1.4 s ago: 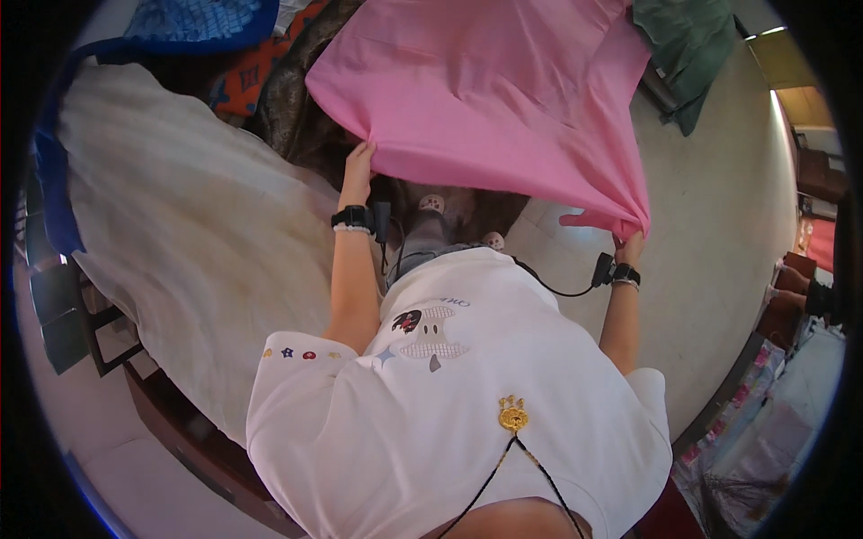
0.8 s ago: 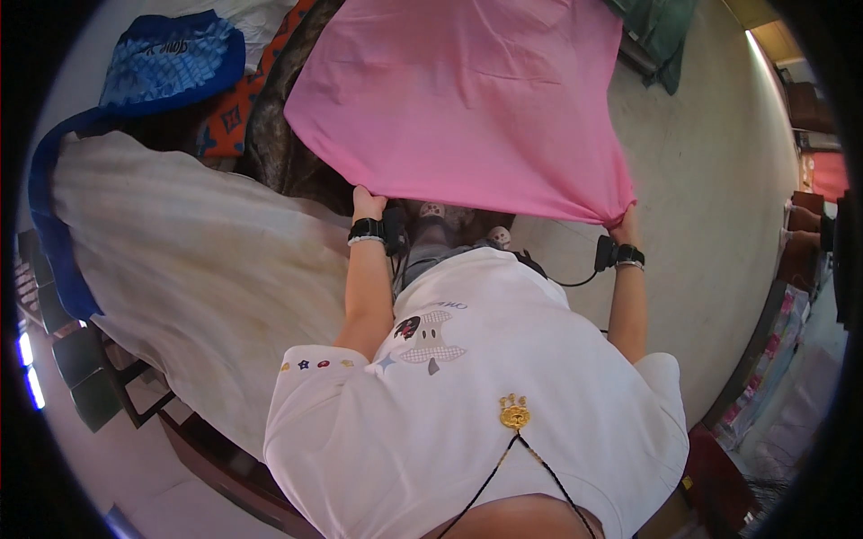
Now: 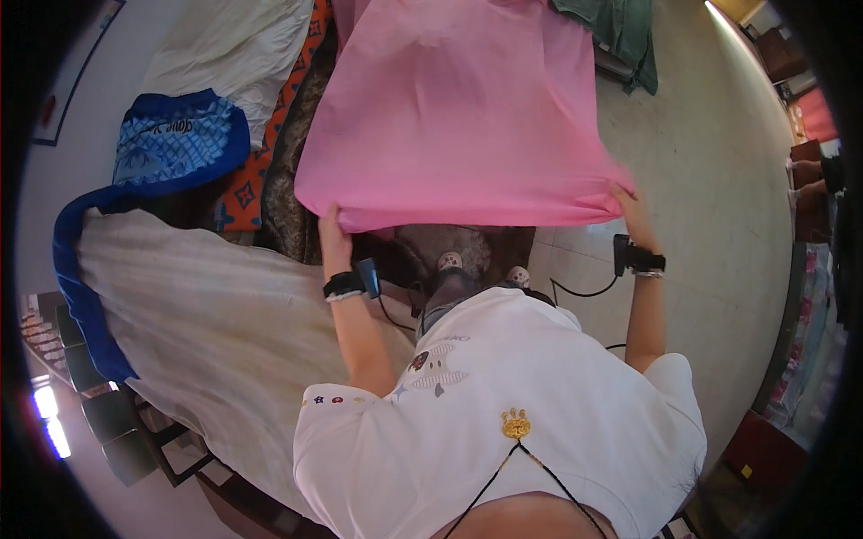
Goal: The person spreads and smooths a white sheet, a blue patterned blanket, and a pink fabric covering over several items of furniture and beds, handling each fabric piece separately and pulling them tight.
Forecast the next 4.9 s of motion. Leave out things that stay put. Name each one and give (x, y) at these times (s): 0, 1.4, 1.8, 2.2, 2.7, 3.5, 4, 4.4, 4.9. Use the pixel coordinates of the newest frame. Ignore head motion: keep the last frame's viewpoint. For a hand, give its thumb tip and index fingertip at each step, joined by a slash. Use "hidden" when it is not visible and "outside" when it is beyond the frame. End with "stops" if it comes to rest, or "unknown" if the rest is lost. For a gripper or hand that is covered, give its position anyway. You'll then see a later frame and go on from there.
pink fabric sheet: (458, 105) (471, 121) (469, 128) (467, 123) (492, 134) (482, 128) (485, 114) (480, 125) (491, 119)
left hand: (337, 205)/(342, 198) (375, 281)/(377, 283) (337, 279)/(344, 279) (309, 228)/(316, 225) (334, 267)/(329, 270) (357, 249)/(350, 246) (371, 230)/(368, 224) (375, 247)/(364, 248) (374, 248)/(367, 242)
right hand: (615, 186)/(609, 184) (631, 243)/(633, 235) (637, 249)/(634, 251) (655, 209)/(654, 207) (653, 271)/(656, 271) (610, 249)/(619, 244) (641, 206)/(642, 195) (636, 226)/(637, 224) (648, 219)/(649, 215)

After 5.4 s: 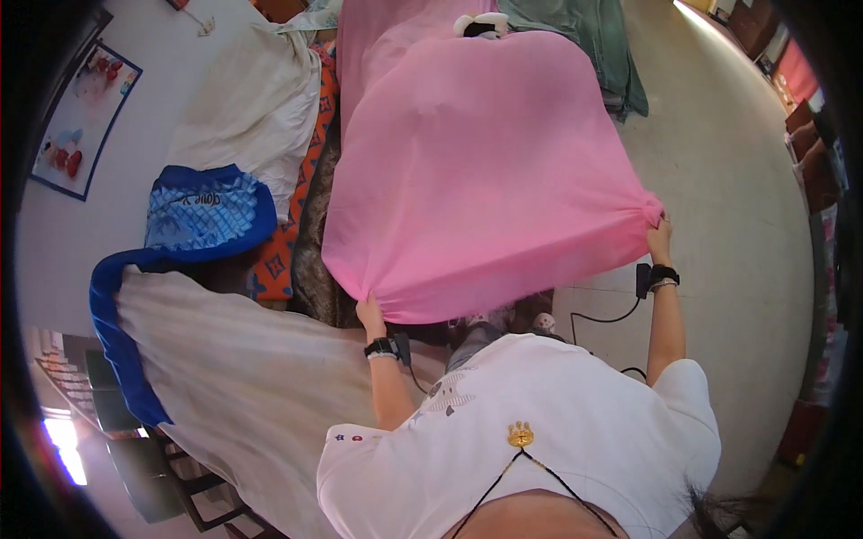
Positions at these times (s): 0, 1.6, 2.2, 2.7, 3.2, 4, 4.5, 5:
pink fabric sheet: (479, 168) (472, 162) (475, 178) (472, 176) (476, 158) (458, 168) (403, 172) (411, 163)
left hand: (377, 292)/(379, 295) (398, 308)/(401, 304) (392, 330)/(386, 323) (392, 311)/(393, 306) (370, 308)/(372, 302) (397, 266)/(397, 281) (428, 292)/(444, 281) (341, 277)/(356, 263)
right hand: (651, 219)/(652, 207) (637, 215)/(632, 210) (624, 255)/(623, 246) (636, 253)/(637, 247) (652, 226)/(651, 227) (516, 262)/(504, 282) (433, 263)/(428, 269) (432, 259)/(432, 248)

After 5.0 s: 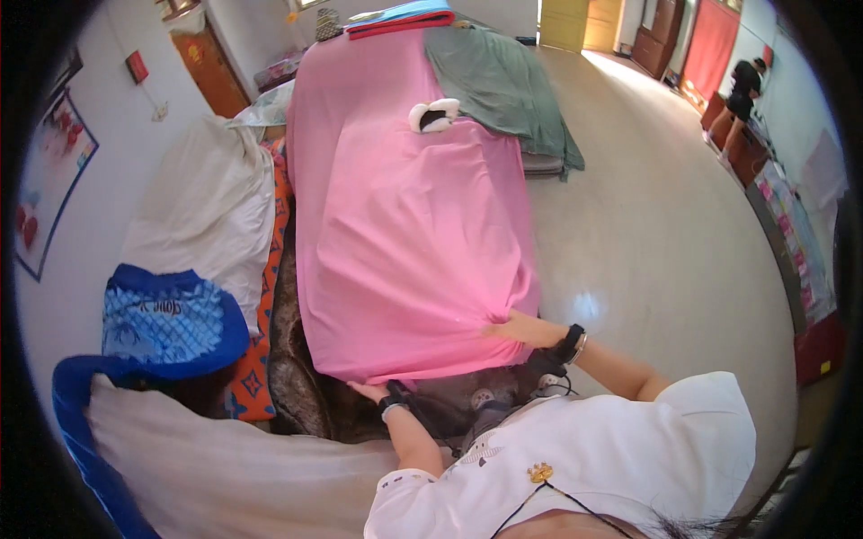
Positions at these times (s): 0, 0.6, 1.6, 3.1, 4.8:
pink fabric sheet: (418, 249) (402, 271) (389, 286) (393, 265) (405, 276)
left hand: (347, 384)/(357, 367) (304, 394)/(306, 390) (335, 401)/(331, 398) (264, 373)/(261, 366) (330, 418)/(322, 415)
right hand: (487, 333)/(476, 325) (491, 345)/(484, 342) (459, 358)/(460, 356) (474, 275)/(479, 279) (514, 353)/(516, 347)

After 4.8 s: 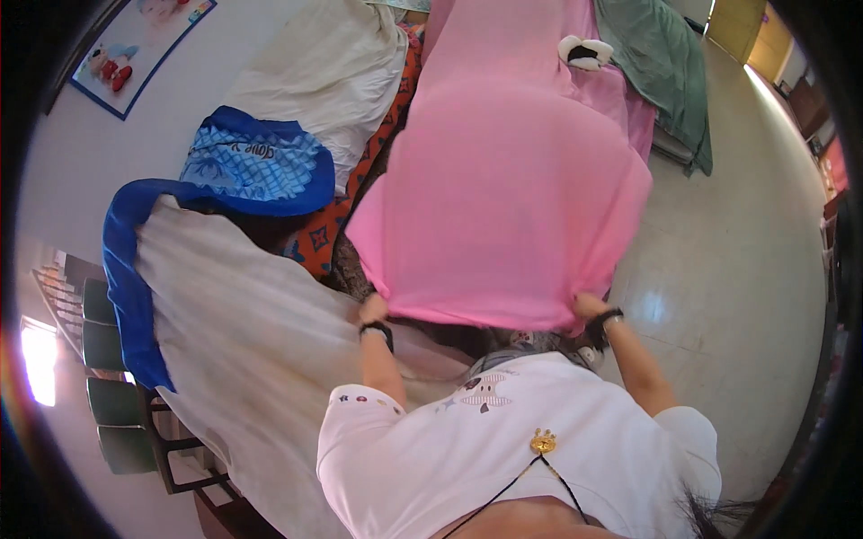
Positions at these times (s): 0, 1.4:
pink fabric sheet: (499, 189) (512, 209)
left hand: (375, 297)/(368, 292) (351, 313)/(342, 304)
right hand: (569, 306)/(572, 302) (618, 328)/(615, 329)

